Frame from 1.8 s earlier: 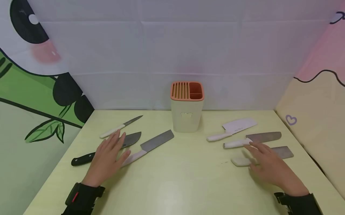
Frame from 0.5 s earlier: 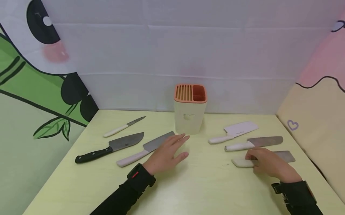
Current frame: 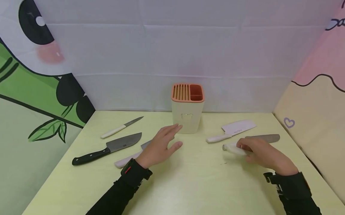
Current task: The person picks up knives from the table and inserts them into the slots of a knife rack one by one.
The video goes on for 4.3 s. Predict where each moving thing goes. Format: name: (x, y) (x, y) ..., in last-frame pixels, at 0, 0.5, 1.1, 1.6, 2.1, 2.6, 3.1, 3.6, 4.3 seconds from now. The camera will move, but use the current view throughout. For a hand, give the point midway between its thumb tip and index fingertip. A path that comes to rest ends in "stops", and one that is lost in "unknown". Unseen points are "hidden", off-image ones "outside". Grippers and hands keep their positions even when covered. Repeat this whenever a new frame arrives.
cream-handled cleaver with steel blade: (249, 154) (232, 147) (216, 137) (198, 133) (197, 132) (195, 131) (196, 131) (195, 131) (192, 128)
left hand: (176, 135) (176, 125) (170, 113) (171, 113) (174, 115) (188, 110) (196, 112) (194, 111) (191, 108)
right hand: (236, 152) (218, 145) (204, 129) (193, 125) (191, 125) (189, 125) (190, 125) (189, 125) (201, 115)

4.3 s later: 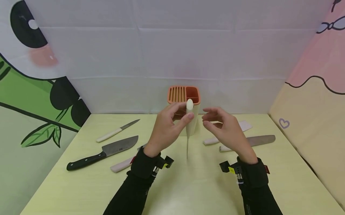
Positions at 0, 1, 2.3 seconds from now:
cream-handled cleaver with steel blade: (188, 131) (187, 115) (183, 84)
left hand: (187, 111) (187, 92) (184, 52)
right hand: (197, 117) (196, 99) (185, 107)

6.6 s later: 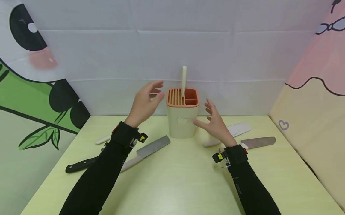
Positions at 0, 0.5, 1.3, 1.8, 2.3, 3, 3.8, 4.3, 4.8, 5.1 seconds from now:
white-handled knife with metal end cap: (249, 144) (249, 144) (249, 144) (249, 144) (247, 144) (248, 144) (240, 147) (228, 142) (209, 138) (200, 134)
left hand: (158, 88) (142, 112) (145, 136) (158, 142) (171, 145) (171, 144) (169, 139) (167, 132) (168, 128) (167, 123)
right hand: (195, 110) (216, 121) (226, 136) (226, 147) (227, 149) (227, 149) (218, 146) (211, 136) (199, 127) (192, 123)

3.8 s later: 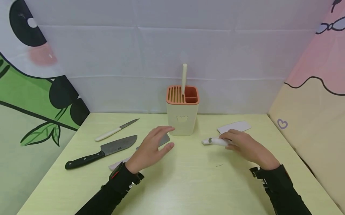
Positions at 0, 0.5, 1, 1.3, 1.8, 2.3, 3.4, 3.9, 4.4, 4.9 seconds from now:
white-handled knife with metal end cap: (239, 145) (228, 139) (210, 135) (200, 132) (190, 130) (188, 130) (188, 130) (187, 130) (186, 129) (187, 126)
left hand: (169, 137) (167, 130) (168, 125) (168, 120) (167, 116) (169, 115) (186, 104) (190, 104) (188, 104) (189, 100)
right hand: (218, 144) (211, 134) (199, 125) (192, 121) (185, 116) (183, 117) (182, 117) (182, 117) (181, 116) (184, 114)

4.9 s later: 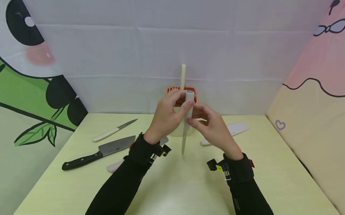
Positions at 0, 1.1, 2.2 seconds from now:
white-handled knife with metal end cap: (186, 126) (183, 106) (182, 75)
left hand: (188, 100) (185, 76) (184, 33)
right hand: (183, 114) (185, 107) (183, 109)

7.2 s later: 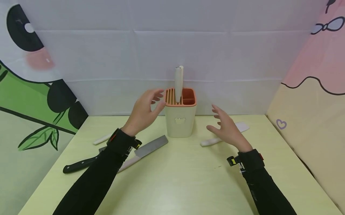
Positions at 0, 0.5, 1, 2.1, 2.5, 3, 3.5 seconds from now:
left hand: (159, 97) (149, 123) (149, 132) (157, 138) stops
right hand: (204, 116) (214, 123) (218, 130) (207, 138) stops

